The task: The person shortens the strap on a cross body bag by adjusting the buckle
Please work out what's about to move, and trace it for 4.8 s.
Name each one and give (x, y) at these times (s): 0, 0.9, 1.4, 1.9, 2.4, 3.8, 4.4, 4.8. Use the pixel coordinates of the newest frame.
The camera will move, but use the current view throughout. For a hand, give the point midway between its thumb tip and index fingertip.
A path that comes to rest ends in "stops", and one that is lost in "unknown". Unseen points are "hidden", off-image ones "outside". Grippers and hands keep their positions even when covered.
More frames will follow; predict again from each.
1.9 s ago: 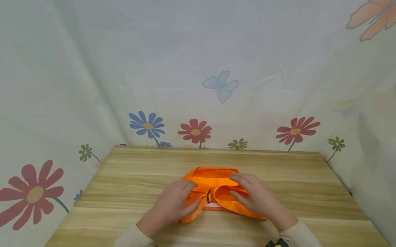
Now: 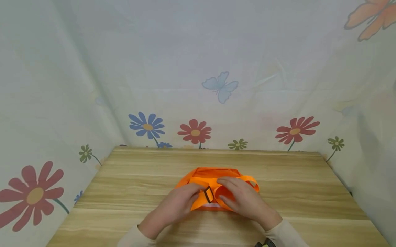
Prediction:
right hand: (213, 189) (207, 192) (208, 191) (213, 190) (214, 191) (213, 191) (208, 194) (204, 197)

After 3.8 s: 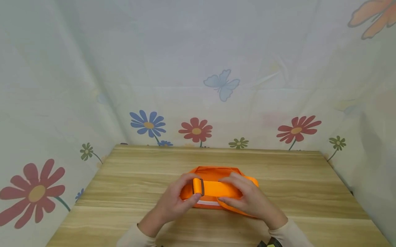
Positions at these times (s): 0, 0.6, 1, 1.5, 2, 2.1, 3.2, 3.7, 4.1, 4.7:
left hand: (197, 185) (201, 188) (206, 192) (197, 188) (196, 187) (196, 188) (204, 193) (203, 193) (201, 194) (198, 191)
right hand: (214, 190) (209, 192) (206, 196) (216, 191) (214, 191) (213, 192) (206, 192) (207, 191) (209, 193) (210, 191)

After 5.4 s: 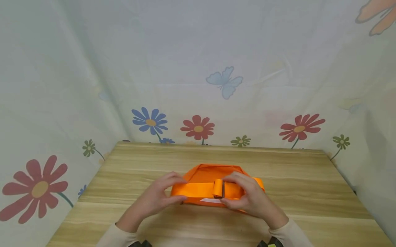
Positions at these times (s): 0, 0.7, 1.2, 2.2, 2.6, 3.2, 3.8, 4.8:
left hand: (185, 190) (168, 191) (187, 190) (207, 191) (203, 188) (204, 186) (204, 188) (202, 186)

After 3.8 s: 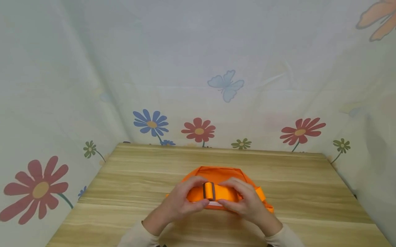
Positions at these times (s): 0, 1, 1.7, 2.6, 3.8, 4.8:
left hand: (205, 190) (203, 188) (207, 191) (202, 190) (204, 194) (206, 198)

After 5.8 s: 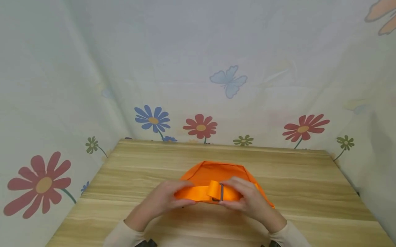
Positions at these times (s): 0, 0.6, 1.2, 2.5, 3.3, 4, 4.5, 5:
left hand: (192, 193) (182, 194) (167, 195) (202, 191) (205, 186) (209, 190) (202, 185) (201, 185)

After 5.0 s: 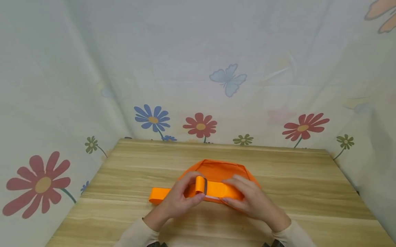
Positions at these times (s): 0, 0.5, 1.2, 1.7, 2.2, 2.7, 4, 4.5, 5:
left hand: (201, 184) (206, 187) (201, 185) (203, 188) (200, 186) (201, 184) (206, 190) (204, 192) (197, 194)
right hand: (217, 191) (213, 192) (217, 190) (218, 191) (216, 189) (213, 190) (206, 191) (210, 191) (210, 191)

